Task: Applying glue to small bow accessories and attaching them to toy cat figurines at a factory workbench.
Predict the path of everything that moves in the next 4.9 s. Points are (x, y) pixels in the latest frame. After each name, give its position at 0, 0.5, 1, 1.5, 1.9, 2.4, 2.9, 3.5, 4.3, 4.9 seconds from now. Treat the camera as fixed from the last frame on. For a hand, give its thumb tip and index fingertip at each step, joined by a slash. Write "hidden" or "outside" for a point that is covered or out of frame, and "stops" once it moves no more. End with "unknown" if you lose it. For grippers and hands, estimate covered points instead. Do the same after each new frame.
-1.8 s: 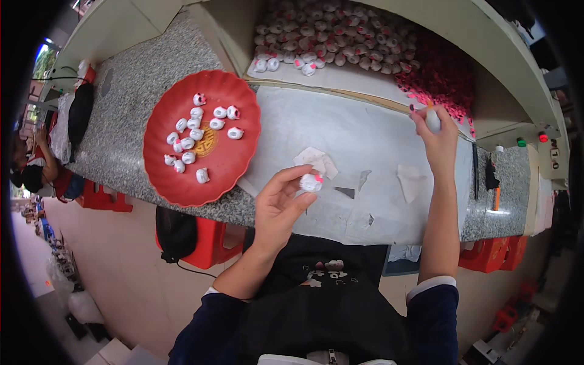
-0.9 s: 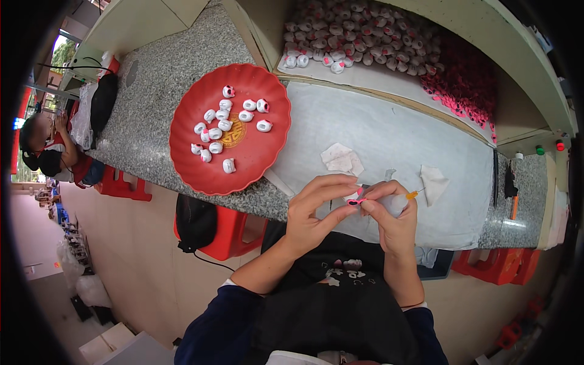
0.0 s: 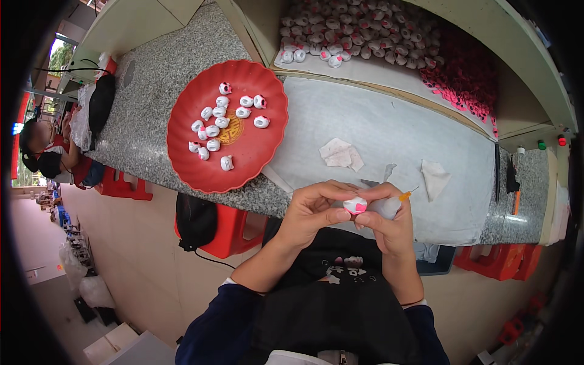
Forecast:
glue bottle with orange nozzle: (388, 206) (388, 204) (389, 203) (392, 202) (388, 202) (384, 204) (428, 206) (456, 198) (406, 245) (404, 246)
white cat figurine head: (355, 205) (358, 200) (357, 198) (357, 198) (354, 200) (284, 176) (232, 96) stops
white cat figurine head: hidden hidden hidden hidden hidden hidden hidden (350, 176) (352, 194) (350, 195)
small pink and black accessory: (356, 214) (358, 208) (357, 206) (358, 205) (356, 207) (293, 177) hidden hidden hidden hidden
left hand: (344, 217)/(350, 195) (350, 211)/(354, 190) (349, 208)/(352, 186) (348, 208)/(355, 187) (348, 211)/(350, 191) (293, 193)/(284, 170) (374, 49)/(378, 45) (347, 187)/(346, 164) (350, 209)/(348, 178) (347, 211)/(347, 179)

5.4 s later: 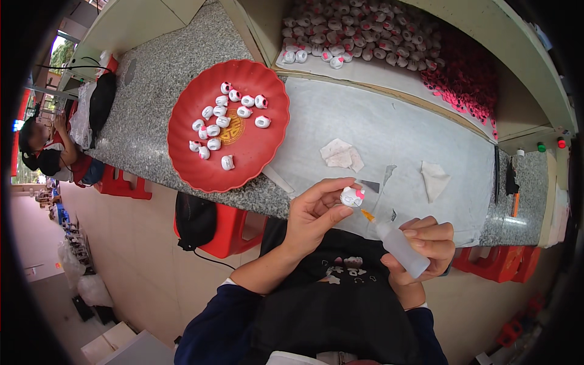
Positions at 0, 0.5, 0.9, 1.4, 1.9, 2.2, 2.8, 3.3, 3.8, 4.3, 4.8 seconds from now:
glue bottle with orange nozzle: (401, 248) (396, 248) (426, 221) (448, 93) (441, 137) (408, 187) (403, 207) (399, 216) (395, 215) stops
white cat figurine head: (352, 196) (350, 197) (328, 185) (292, 172) (313, 176) (334, 184) (355, 198) (354, 202) (359, 210) stops
small pink and black accessory: hidden hidden hidden hidden (417, 128) (376, 190) (363, 209) (360, 209) (360, 218) stops
left hand: (350, 211)/(349, 181) (350, 212)/(352, 186) (332, 200)/(329, 171) (302, 185)/(289, 154) (315, 191)/(306, 160) (336, 200)/(332, 166) (352, 211)/(355, 188) (348, 218)/(352, 200) (351, 222)/(357, 201) (353, 219)/(361, 196) (355, 221)/(363, 198)
right hand: (374, 262)/(414, 244) (370, 262)/(409, 243) (400, 233)/(435, 215) (445, 98)/(452, 90) (418, 135)/(419, 126) (382, 193)/(388, 187) (371, 211)/(378, 205) (368, 217)/(384, 198) (365, 220)/(365, 198) stops

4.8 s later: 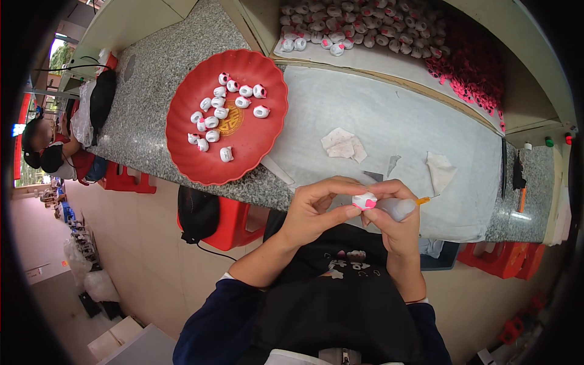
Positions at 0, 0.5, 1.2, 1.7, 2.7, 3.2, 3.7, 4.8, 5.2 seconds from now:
glue bottle with orange nozzle: (399, 207) (402, 205) (416, 190) (442, 196) (435, 197) (443, 229) (410, 252) (405, 250) (405, 246)
white cat figurine head: (364, 201) (362, 198) (282, 141) (232, 109) stops
white cat figurine head: hidden hidden hidden hidden hidden (352, 182) (356, 189) (356, 194) (353, 193)
left hand: (356, 214)/(364, 190) (353, 210)/(359, 190) (299, 114)/(292, 89) (404, 49)/(407, 43) (360, 153)/(367, 153) (342, 190)/(352, 169) (353, 205)/(351, 173) (355, 210)/(353, 181) (353, 208)/(352, 182)
right hand: (366, 209)/(369, 189) (372, 208)/(369, 189) (399, 196)/(418, 159) (437, 205)/(443, 181) (433, 210)/(437, 172) (440, 239)/(458, 217) (385, 273)/(426, 249) (381, 267)/(422, 247) (380, 263)/(422, 242)

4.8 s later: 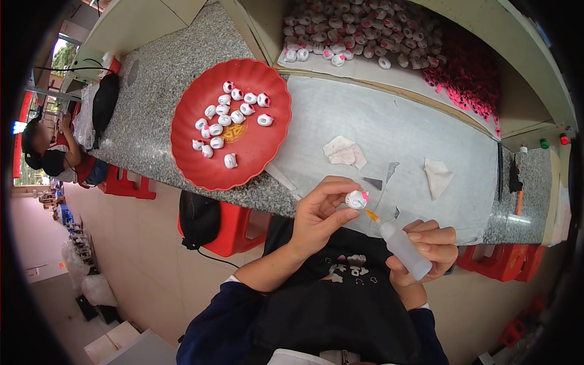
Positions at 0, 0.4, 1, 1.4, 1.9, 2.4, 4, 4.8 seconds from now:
glue bottle with orange nozzle: (404, 250) (405, 247) (445, 148) (447, 110) (426, 206) (404, 207) (396, 216) (399, 215)
white cat figurine head: (357, 199) (354, 197) (327, 170) (325, 173) (344, 186) (354, 196) (362, 210) (363, 209)
small pink and black accessory: hidden hidden hidden hidden (391, 193) (359, 208) (361, 218) (360, 216)
left hand: (356, 214)/(354, 187) (354, 213)/(353, 187) (324, 185)/(316, 159) (322, 189)/(314, 162) (344, 201)/(339, 172) (348, 206)/(352, 187) (354, 220)/(358, 200) (354, 220)/(359, 200)
right hand: (382, 267)/(421, 248) (381, 264)/(421, 243) (439, 155)/(445, 137) (449, 114)/(445, 102) (397, 198)/(404, 194) (371, 210)/(373, 204) (366, 217)/(367, 197) (368, 218)/(369, 199)

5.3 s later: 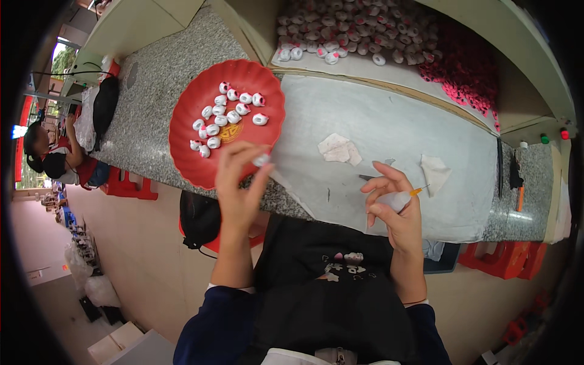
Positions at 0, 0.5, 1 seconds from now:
glue bottle with orange nozzle: (394, 201) (420, 208) (444, 196)
white cat figurine head: (262, 160) (219, 135) (219, 135)
white cat figurine head: (379, 59) (371, 109) (355, 178)
left hand: (269, 166)/(262, 149) (374, 66)/(381, 61) (353, 191)/(354, 172)
right hand: (373, 204)/(377, 172) (413, 222)/(424, 187) (439, 207)/(452, 187)

